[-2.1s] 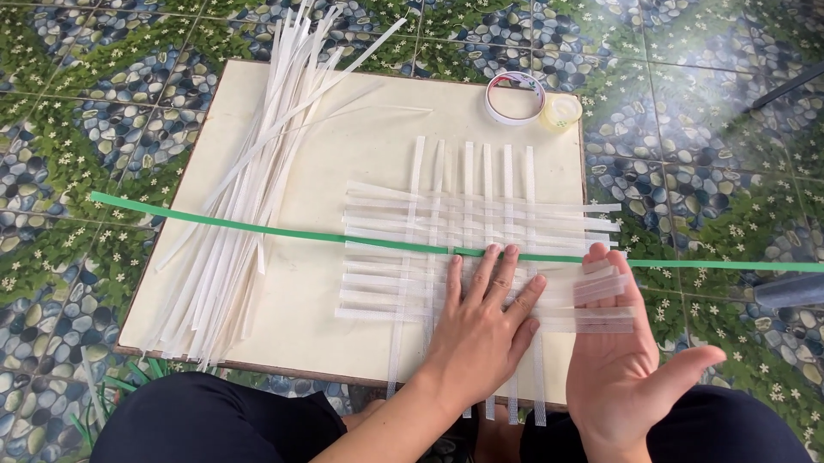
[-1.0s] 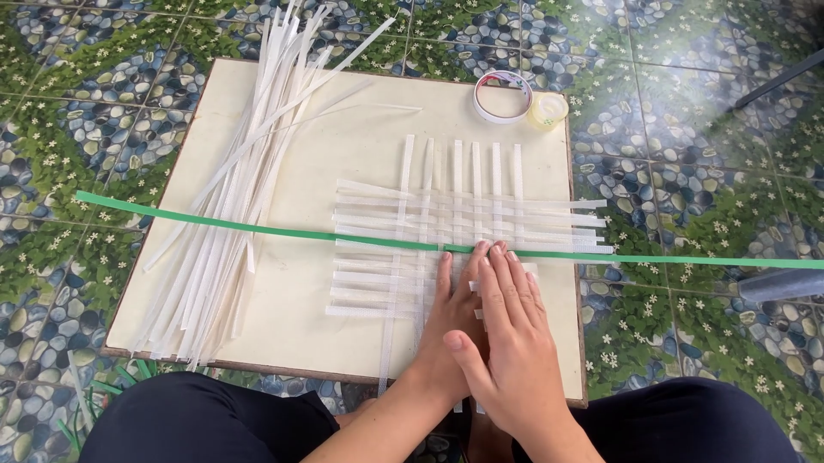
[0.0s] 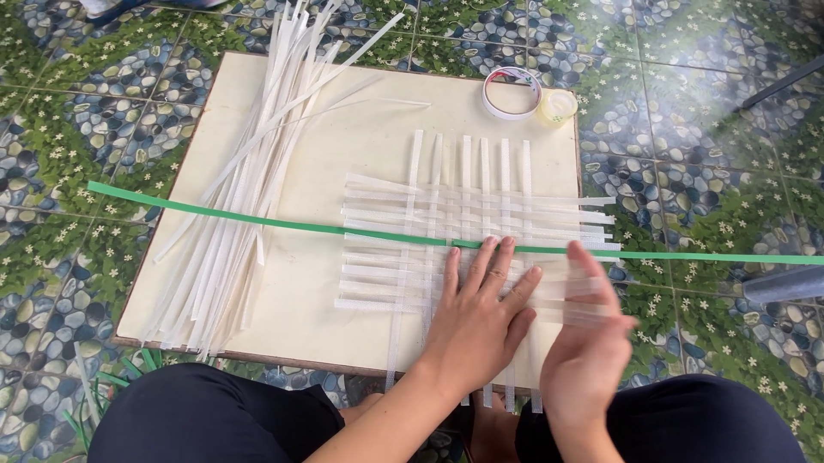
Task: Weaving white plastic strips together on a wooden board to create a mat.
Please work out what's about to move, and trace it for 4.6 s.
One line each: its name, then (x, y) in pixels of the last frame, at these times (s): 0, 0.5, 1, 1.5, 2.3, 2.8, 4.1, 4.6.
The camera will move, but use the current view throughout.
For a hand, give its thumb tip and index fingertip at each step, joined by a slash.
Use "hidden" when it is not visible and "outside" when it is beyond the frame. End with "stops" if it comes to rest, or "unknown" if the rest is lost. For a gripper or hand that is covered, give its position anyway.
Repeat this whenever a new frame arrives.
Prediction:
left hand: (533, 311)/(538, 270) (534, 311)/(540, 268) (535, 309)/(541, 268) (540, 322)/(544, 262) (536, 310)/(541, 268) (521, 319)/(519, 301) (532, 309)/(536, 268) (539, 318)/(541, 260)
right hand: (629, 322)/(587, 255) (699, 342)/(600, 260) (589, 313)/(579, 248) (458, 337)/(501, 248) (676, 326)/(586, 254) (492, 338)/(542, 247) (570, 338)/(554, 247) (445, 342)/(499, 254)

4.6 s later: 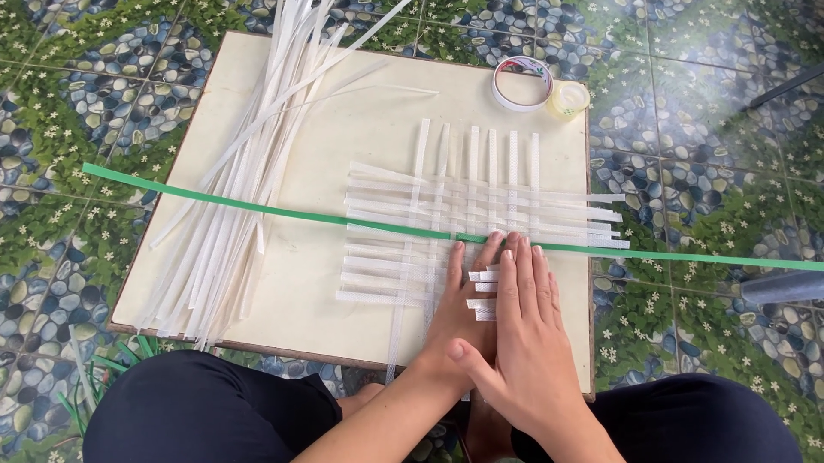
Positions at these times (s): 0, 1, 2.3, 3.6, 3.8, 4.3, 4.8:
left hand: (544, 319)/(549, 260) (530, 311)/(536, 269) (526, 311)/(534, 266) (491, 352)/(480, 327) (464, 358)/(457, 345) (470, 326)/(489, 270) (495, 341)/(493, 274)
right hand: (449, 342)/(507, 252) (619, 285)/(602, 255) (639, 329)/(583, 239) (469, 338)/(493, 245) (461, 338)/(493, 244) (443, 360)/(497, 245) (555, 303)/(534, 234)

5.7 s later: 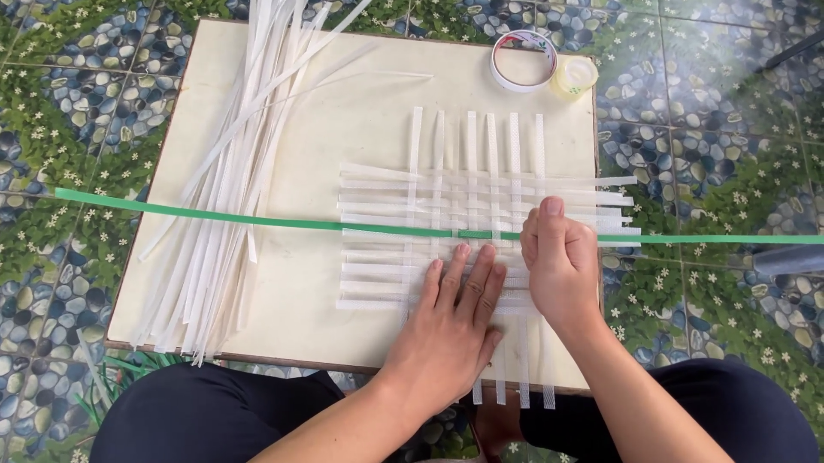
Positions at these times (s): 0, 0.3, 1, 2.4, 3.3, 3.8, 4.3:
left hand: (503, 330)/(502, 263) (501, 329)/(502, 263) (505, 324)/(503, 259) (511, 295)/(517, 267) (511, 308)/(520, 280) (525, 315)/(539, 248) (512, 309)/(518, 271)
right hand: (553, 197)/(548, 259) (546, 201)/(542, 265) (539, 206)/(542, 262) (562, 206)/(545, 266) (565, 307)/(575, 257) (534, 307)/(544, 253) (588, 296)/(586, 260)

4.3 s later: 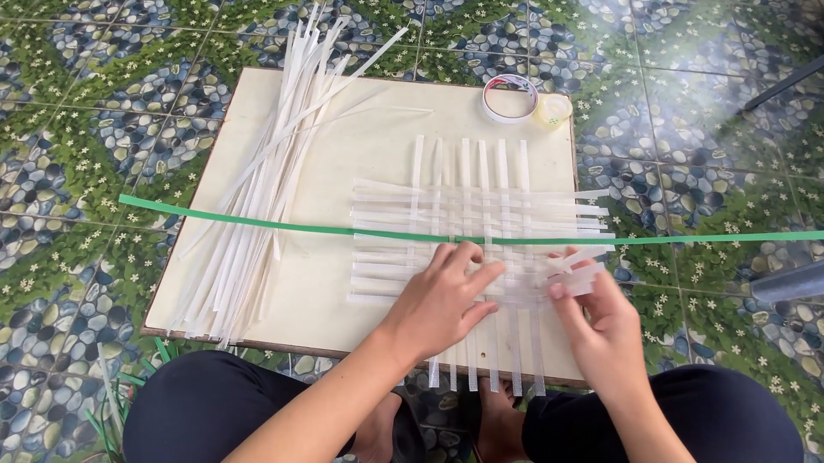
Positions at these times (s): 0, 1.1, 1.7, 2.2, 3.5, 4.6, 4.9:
left hand: (493, 306)/(497, 272) (466, 291)/(495, 291) (463, 293)/(497, 289) (468, 294)/(500, 285) (524, 298)/(513, 286) (504, 291)/(482, 305) (491, 289)/(476, 309)
right hand: (554, 289)/(554, 262) (558, 313)/(554, 323) (543, 314)/(543, 318) (548, 316)/(561, 329) (544, 309)/(544, 302) (540, 312)/(534, 306) (537, 312)/(535, 308)

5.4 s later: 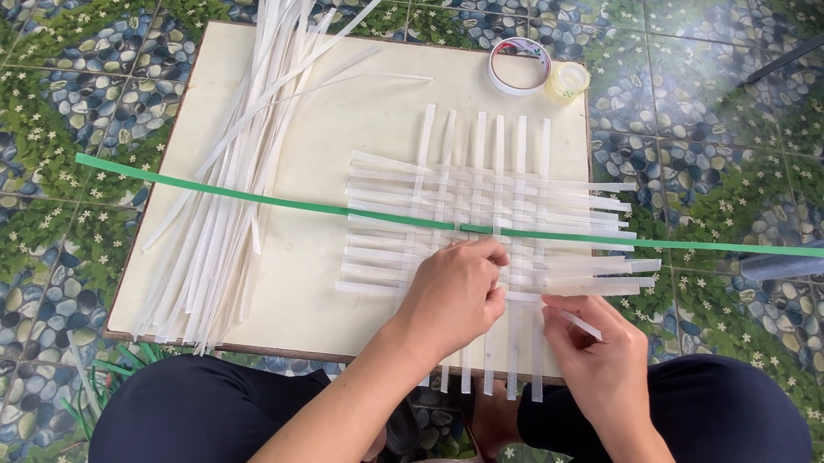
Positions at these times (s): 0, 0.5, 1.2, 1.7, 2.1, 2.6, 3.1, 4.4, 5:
left hand: (496, 287)/(483, 301) (494, 287)/(480, 303) (514, 296)/(493, 299) (512, 300)/(498, 297) (522, 297)/(498, 296) (518, 286)/(502, 293) (508, 295)/(525, 293) (518, 312)/(527, 317) (539, 321)/(547, 301)
right hand: (550, 316)/(541, 306) (554, 319)/(543, 309) (556, 324)/(543, 306) (540, 336)/(567, 341) (540, 336)/(557, 355) (544, 336)/(562, 349) (544, 340)/(561, 326) (540, 340)/(548, 318) (717, 224)/(690, 220)

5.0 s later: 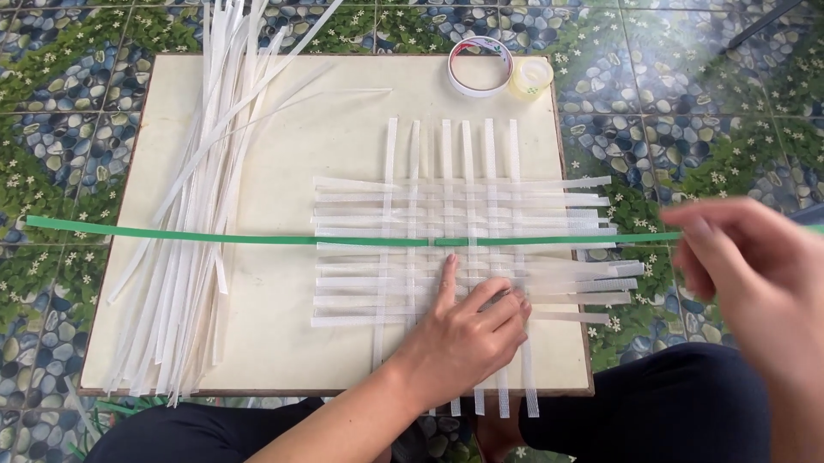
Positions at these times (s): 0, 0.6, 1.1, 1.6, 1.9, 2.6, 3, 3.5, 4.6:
left hand: (519, 337)/(526, 315) (537, 369)/(525, 310) (540, 364)/(528, 313) (538, 348)/(529, 315) (512, 332)/(519, 329) (503, 338)/(545, 283) (504, 340)/(522, 326) (518, 370)/(516, 322) (483, 319)/(520, 312)
right hand: (691, 222)/(663, 219) (531, 177)/(520, 182) (531, 178)/(521, 182) (536, 170)/(524, 181) (701, 136)/(656, 139) (569, 332)/(565, 333) (567, 339)/(555, 339) (543, 351)/(527, 324) (546, 319)/(548, 353)

